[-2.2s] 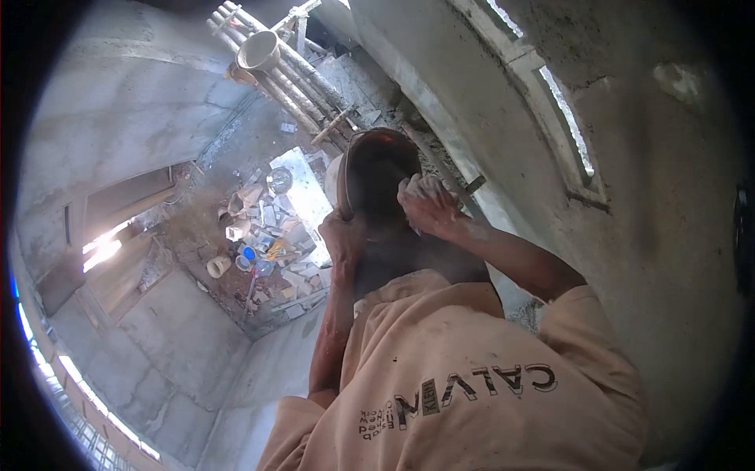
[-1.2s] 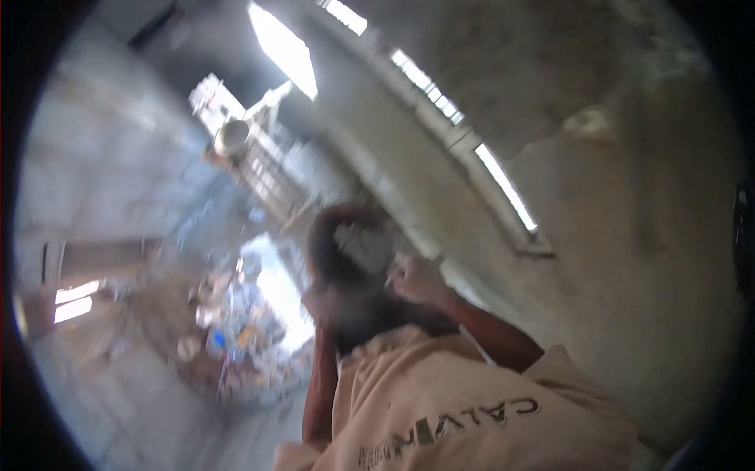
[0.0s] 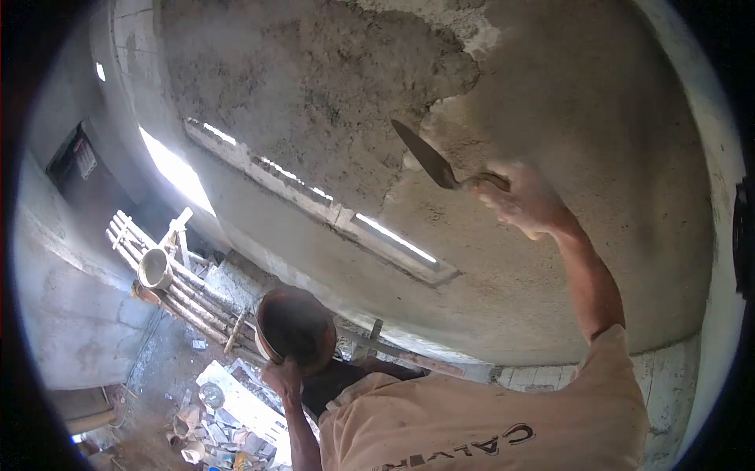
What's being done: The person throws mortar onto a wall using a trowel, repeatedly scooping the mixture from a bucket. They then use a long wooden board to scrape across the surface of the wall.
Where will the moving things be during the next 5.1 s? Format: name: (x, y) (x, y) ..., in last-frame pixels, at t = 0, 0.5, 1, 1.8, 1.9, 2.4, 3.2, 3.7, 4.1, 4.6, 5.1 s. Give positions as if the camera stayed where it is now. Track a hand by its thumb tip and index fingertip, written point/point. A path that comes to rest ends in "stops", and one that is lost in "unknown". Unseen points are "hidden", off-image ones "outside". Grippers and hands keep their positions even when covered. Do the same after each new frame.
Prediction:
mortar bucket with reddish interior: (295, 330) (297, 335) (295, 345) (305, 321) (308, 319) (315, 314) (291, 339) (268, 362) (259, 363) (304, 325) (301, 324)
steel trowel with wooden handle: (446, 174) (460, 144) (335, 196) (322, 328) (345, 296) (325, 335) (321, 296) (269, 292) (490, 215) (326, 340) (318, 331)
left hand: (288, 359)/(287, 364) (289, 360)/(288, 363) (288, 370)/(286, 374) (287, 338)/(284, 344) (292, 336)/(290, 341) (300, 341)/(298, 346) (280, 367)/(278, 367) (262, 389)/(261, 390) (251, 385)/(252, 392) (292, 347)/(287, 352) (286, 351)/(282, 356)
right hand: (484, 187)/(490, 193) (498, 173)/(512, 166) (359, 192)/(371, 198) (339, 339)/(336, 324) (352, 325)/(351, 310) (327, 353)/(332, 343) (341, 311)/(347, 299) (369, 244)/(354, 244) (500, 218)/(491, 217) (335, 352)/(334, 337) (332, 341)/(338, 336)

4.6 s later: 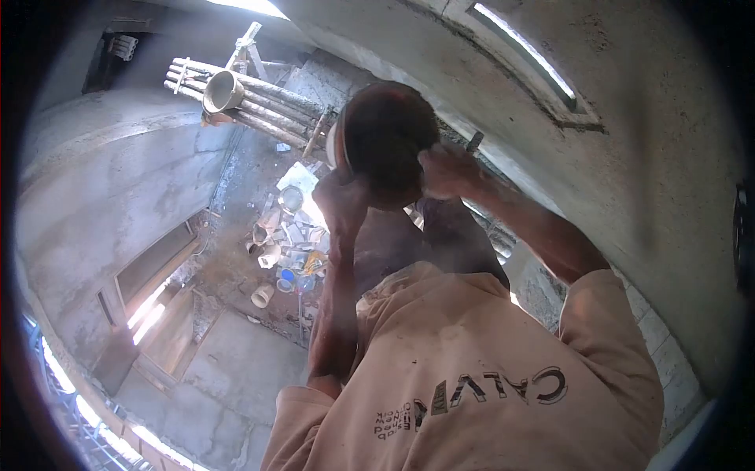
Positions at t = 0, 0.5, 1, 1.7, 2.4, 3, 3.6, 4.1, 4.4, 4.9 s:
mortar bucket with reddish interior: (385, 144) (381, 140) (363, 168) (342, 158) (342, 157) (348, 160) (367, 164) (369, 137) (374, 116) (352, 124)
steel trowel with wooden handle: (413, 162) (403, 152) (402, 79) hidden hidden hidden (450, 14) (410, 126) (438, 104) (391, 153)
left hand: (363, 174)/(356, 179) (355, 177)/(351, 182) (353, 201)/(348, 202) (332, 176)/(325, 179) (335, 176)/(330, 191) (337, 184)/(334, 192) (345, 182)/(344, 185) (341, 152)/(340, 158) (337, 134)/(332, 144) (318, 154)/(319, 159)
right hand: (422, 182)/(424, 160) (420, 169)/(430, 162) (495, 150)/(531, 90) unknown

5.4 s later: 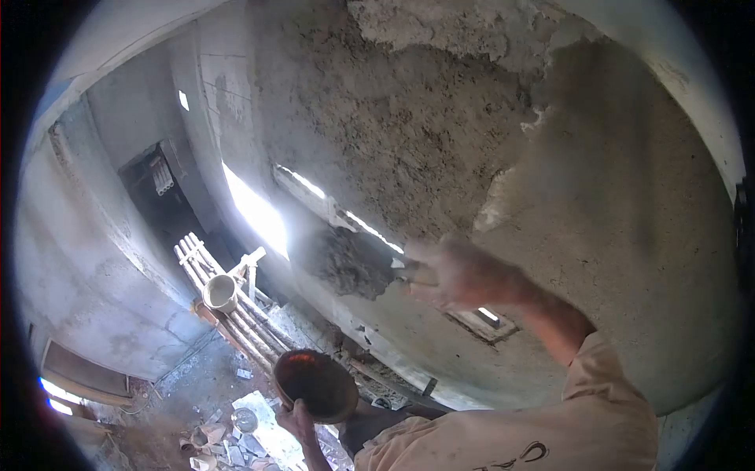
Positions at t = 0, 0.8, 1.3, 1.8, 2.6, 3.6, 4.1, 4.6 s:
mortar bucket with reddish interior: (315, 386) (290, 383) (339, 327) (324, 343) (277, 413) (334, 347) (355, 329) (354, 334)
steel trowel with wooden handle: (375, 266) (416, 300) (375, 329) (345, 357) (406, 20) (351, 354) (368, 358) (378, 326)
left hand: (299, 403)/(297, 398) (273, 392)/(271, 392) (324, 333)/(321, 339) (295, 359)/(295, 354) (264, 433)/(262, 432) (326, 349)/(323, 344) (338, 339)/(337, 345) (332, 350)/(326, 350)
right hand: (405, 289)/(407, 266) (438, 307)/(432, 294) (383, 339)/(383, 328) (360, 367)/(371, 361) (430, 33)/(424, 49) (367, 366)/(361, 353) (366, 356)/(367, 358) (394, 342)/(398, 348)

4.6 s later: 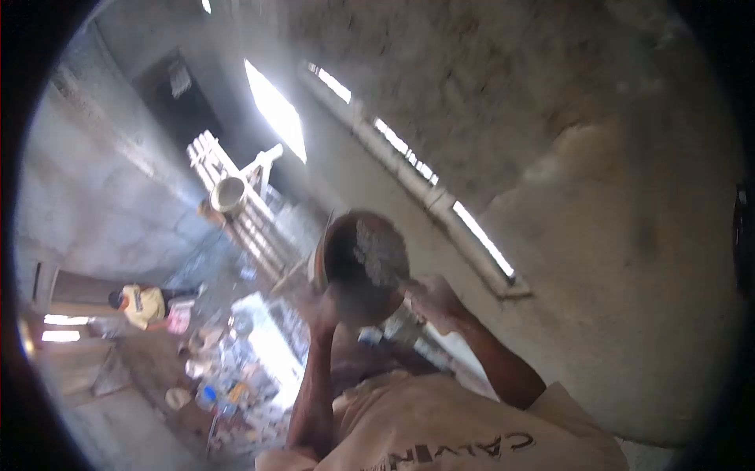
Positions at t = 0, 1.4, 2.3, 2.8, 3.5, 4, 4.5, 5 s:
mortar bucket with reddish interior: (361, 267) (288, 286) (371, 265) (333, 286) (313, 277) (387, 256) (404, 241) (389, 255)
steel trowel with wooden handle: (389, 265) (375, 270) (385, 277) (463, 239) (644, 295) (401, 269) (417, 269) (400, 270)
left hand: (333, 284)/(327, 281) (275, 301)/(276, 309) (346, 280)/(348, 278) (309, 303)/(309, 292) (292, 294)/(294, 286) (362, 255)/(360, 260) (376, 249)/(377, 250) (355, 269)/(356, 267)
right hand: (404, 288)/(406, 293) (407, 291)/(405, 286) (397, 299)/(403, 303) (491, 285)/(497, 257) (649, 298)/(644, 298) (407, 290)/(405, 279) (419, 272)/(426, 278) (415, 286)/(421, 300)

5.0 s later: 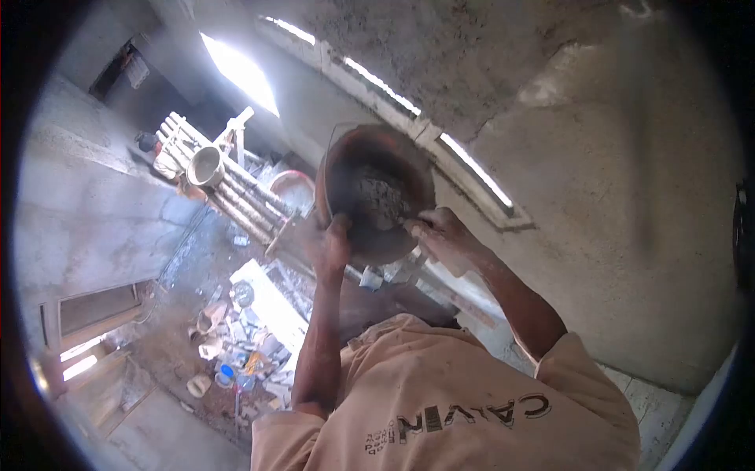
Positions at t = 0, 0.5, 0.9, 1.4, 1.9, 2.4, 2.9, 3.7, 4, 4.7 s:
mortar bucket with reddish interior: (375, 194) (336, 220) (306, 216) (277, 241) (300, 254) (286, 243) (298, 247) (275, 281) (298, 242) (382, 188)
steel trowel with wooden handle: (389, 210) (539, 175) hidden (669, 221) (586, 35) hidden hidden (642, 36) (470, 195) (370, 211)
left hand: (339, 215)/(340, 214) (307, 248)/(308, 241) (282, 247)/(284, 240) (254, 260)/(256, 256) (274, 273)/(272, 266) (263, 264)/(264, 262) (274, 274)/(271, 263) (259, 305)/(262, 302) (271, 261)/(264, 249) (347, 180)/(357, 171)
right hand: (408, 226)/(417, 241) (587, 264)/(592, 187) (700, 130)/(696, 84) (674, 246)/(666, 246) (627, 69)/(623, 49) unknown

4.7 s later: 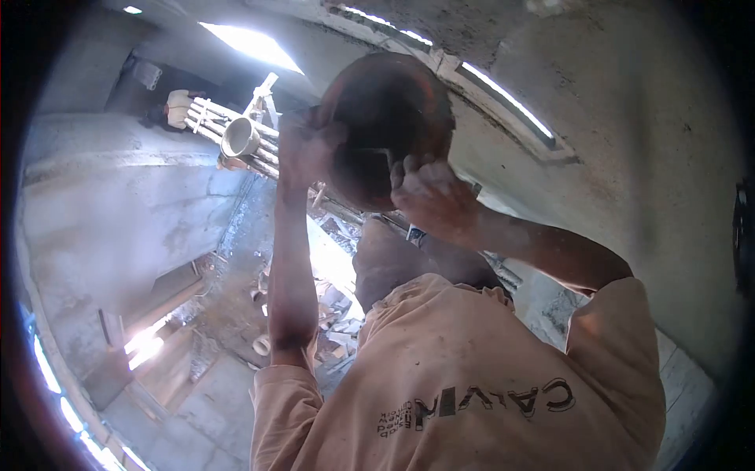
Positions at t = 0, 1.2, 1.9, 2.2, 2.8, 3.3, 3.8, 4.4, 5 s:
mortar bucket with reddish interior: (383, 130) (363, 132) (362, 118) (387, 126) (363, 147) (315, 172) (275, 190) (356, 141) (354, 130)
steel trowel with wooden handle: (380, 155) (365, 142) (400, 126) (384, 163) (392, 150) (124, 32) (553, 106) (390, 126) (372, 136)
left hand: (342, 129)/(353, 117) (322, 127)/(317, 122) (334, 125)/(330, 125) (344, 148)/(343, 155) (337, 179)/(330, 176) (297, 203)/(300, 194) (260, 218)/(264, 213) (326, 160)/(330, 154) (318, 145)/(323, 134)
right hand: (410, 177)/(407, 149) (382, 155)/(373, 134) (403, 124)/(416, 118) (389, 169)/(401, 183) (417, 173)/(426, 181) (153, 33)/outside (517, 113)/(520, 121) (407, 157)/(409, 151) (405, 149)/(399, 138)

